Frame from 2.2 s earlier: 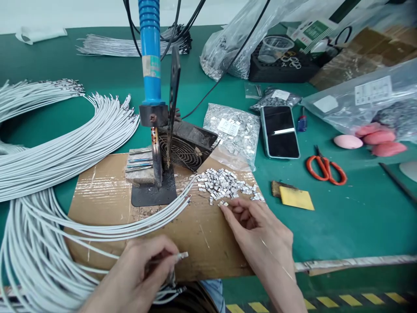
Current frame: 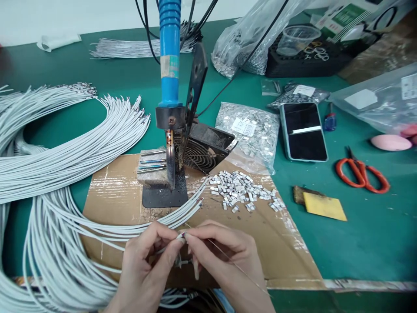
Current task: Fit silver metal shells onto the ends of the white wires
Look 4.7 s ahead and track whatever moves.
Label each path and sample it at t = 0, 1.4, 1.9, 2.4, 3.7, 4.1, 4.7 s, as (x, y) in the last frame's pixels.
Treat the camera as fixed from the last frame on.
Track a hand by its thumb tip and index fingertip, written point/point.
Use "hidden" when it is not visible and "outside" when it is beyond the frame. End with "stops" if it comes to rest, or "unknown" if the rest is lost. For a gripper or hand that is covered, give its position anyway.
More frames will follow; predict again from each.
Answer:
white wire: (177, 238) (158, 247) (160, 248) (162, 245) (153, 217) (153, 213) (153, 210)
silver metal shell: (184, 236) (198, 232) (189, 235) (190, 235) (178, 202) (177, 198) (176, 196)
thin solder wire: (231, 262) (244, 253) (236, 252) (237, 251) (215, 235) (213, 231) (215, 228)
left hand: (180, 235)/(180, 250) (187, 234)/(176, 242) (188, 238)/(179, 244) (189, 238)/(181, 244) (172, 205)/(169, 213) (172, 201)/(170, 210) (172, 199)/(168, 205)
right hand: (185, 235)/(179, 237) (197, 225)/(195, 229) (190, 229)/(185, 228) (189, 230)/(186, 232) (194, 210)/(197, 225) (192, 207)/(195, 222) (193, 203)/(196, 218)

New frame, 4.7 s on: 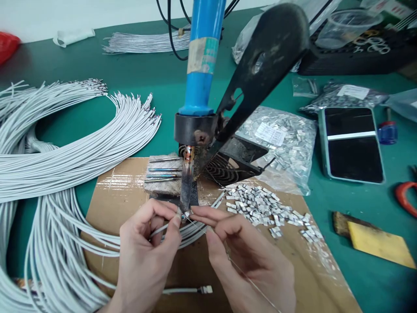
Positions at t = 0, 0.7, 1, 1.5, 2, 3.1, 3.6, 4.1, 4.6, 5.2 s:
thin solder wire: (236, 267) (247, 275) (247, 276) (247, 275) (246, 275) (245, 274) stops
left hand: (182, 218)/(177, 226) (178, 212)/(176, 220) (176, 210)/(176, 221) (177, 213)/(175, 219) (179, 212)/(177, 220) (174, 211)/(174, 220) (175, 212)/(175, 222) (178, 214)/(175, 223) (175, 211)/(175, 223) (175, 212)/(175, 224)
right hand: (207, 227)/(211, 249) (206, 224)/(210, 246) (207, 224)/(211, 247) (205, 225)/(209, 249) (206, 224)/(209, 246) (204, 224)/(208, 246) (204, 223)/(207, 245) (203, 223)/(206, 245) stops

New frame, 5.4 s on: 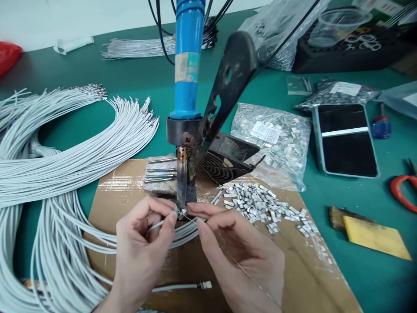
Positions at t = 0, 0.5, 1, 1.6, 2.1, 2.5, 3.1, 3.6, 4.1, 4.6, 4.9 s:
white wire: (156, 225) (155, 226) (155, 226) (156, 226) (156, 226) (157, 228) (156, 227) (156, 226) (155, 227) (156, 227) (158, 234)
thin solder wire: (237, 263) (237, 263) (236, 264) (237, 265) (237, 265) (237, 264) (235, 263) (235, 265) (233, 268) (233, 269) (243, 269)
right hand: (199, 218)/(202, 238) (198, 220)/(201, 238) (198, 220)/(201, 238) (197, 221)/(199, 238) (198, 219)/(200, 237) (197, 220)/(200, 236) (196, 221)/(198, 236) (195, 220)/(196, 233) (195, 222)/(194, 234) (196, 222)/(197, 238) (208, 216)/(207, 223)

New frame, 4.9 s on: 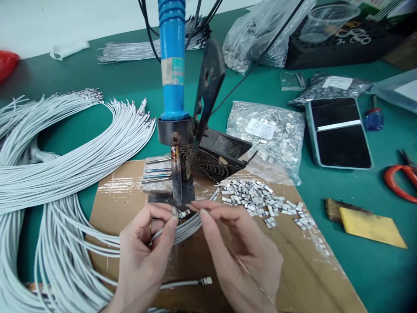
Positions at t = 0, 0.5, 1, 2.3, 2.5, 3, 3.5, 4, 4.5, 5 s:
white wire: (158, 233) (164, 264) (166, 268) (164, 273) hidden hidden hidden hidden hidden hidden
silver metal shell: (186, 213) (190, 237) (192, 242) (192, 238) hidden hidden hidden hidden hidden hidden
white wire: hidden hidden hidden hidden hidden (127, 247) outside (198, 270) (197, 273) (200, 286)
silver metal shell: hidden hidden hidden hidden hidden hidden (243, 226) (204, 260) (206, 271) (211, 292)
thin solder wire: (240, 263) (237, 272) (243, 280) (242, 273) (282, 256) (302, 288) outside (268, 304) (274, 308) outside
left hand: (174, 215)/(175, 225) (179, 245)/(180, 248) (178, 252)/(180, 257) (185, 255)/(178, 257) unknown
right hand: (205, 213)/(204, 220) (192, 225)/(190, 244) (196, 230)/(192, 249) (207, 231)/(189, 247) (296, 227)/(234, 235) (317, 228)/(275, 232) (248, 230)/(246, 229) (208, 257)/(200, 265) (207, 270)/(199, 271) (212, 285)/(203, 298)

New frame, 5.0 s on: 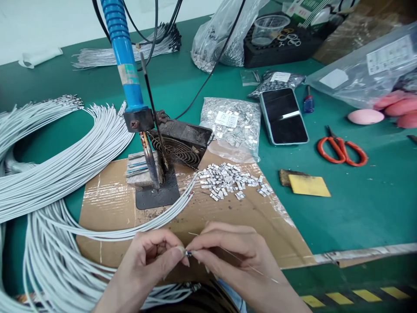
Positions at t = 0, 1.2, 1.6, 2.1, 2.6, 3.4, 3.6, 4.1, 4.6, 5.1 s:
white wire: (182, 252) (164, 248) (156, 243) (159, 247) (154, 244) (154, 244) (154, 244) (155, 243) stops
silver metal shell: (190, 253) (189, 241) (192, 238) (197, 234) (201, 231) (184, 239) (184, 239) (184, 233) stops
thin solder wire: (238, 259) (239, 256) (220, 269) (192, 227) (245, 246) (230, 253) (229, 253) (192, 228) (231, 244) (227, 242)
left hand: (186, 243)/(185, 263) (184, 236)/(181, 254) (180, 227)/(174, 236) (180, 235)/(179, 245) (181, 232)/(171, 239) (179, 224)/(174, 240) (179, 224)/(175, 241) (178, 228)/(174, 238) (178, 227)/(176, 238) (183, 231)/(179, 242)
right hand: (190, 247)/(183, 259) (183, 239)/(182, 251) (184, 239)/(169, 237) (191, 239)/(179, 241) (202, 224)/(194, 221) (185, 237)/(179, 234) (185, 236)/(178, 234) (191, 241)/(175, 234) (191, 228)/(187, 229) (183, 226)/(180, 229)

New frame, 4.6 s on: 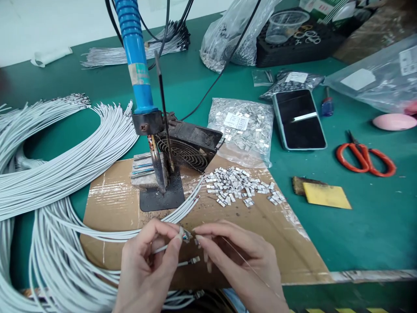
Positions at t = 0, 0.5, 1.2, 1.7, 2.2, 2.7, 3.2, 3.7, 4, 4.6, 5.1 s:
white wire: (160, 250) (162, 250) (158, 238) (145, 220) (144, 214) (144, 211) stops
silver metal shell: (189, 235) (189, 238) (187, 226) (172, 203) (168, 199) stops
thin solder wire: (240, 256) (236, 254) (212, 222) (210, 236) (203, 230) stops
left hand: (183, 233)/(181, 245) (188, 238)/(184, 250) (178, 224)/(177, 237) (166, 208)/(164, 217) (163, 201)/(161, 208) (163, 200)/(160, 205) (157, 196)/(160, 205) (164, 199)/(161, 204) stops
right hand: (197, 235)/(193, 237) (189, 233)/(186, 236) (212, 217)/(189, 211) (190, 210)/(191, 224) (185, 206)/(186, 222) (184, 202)/(186, 218) stops

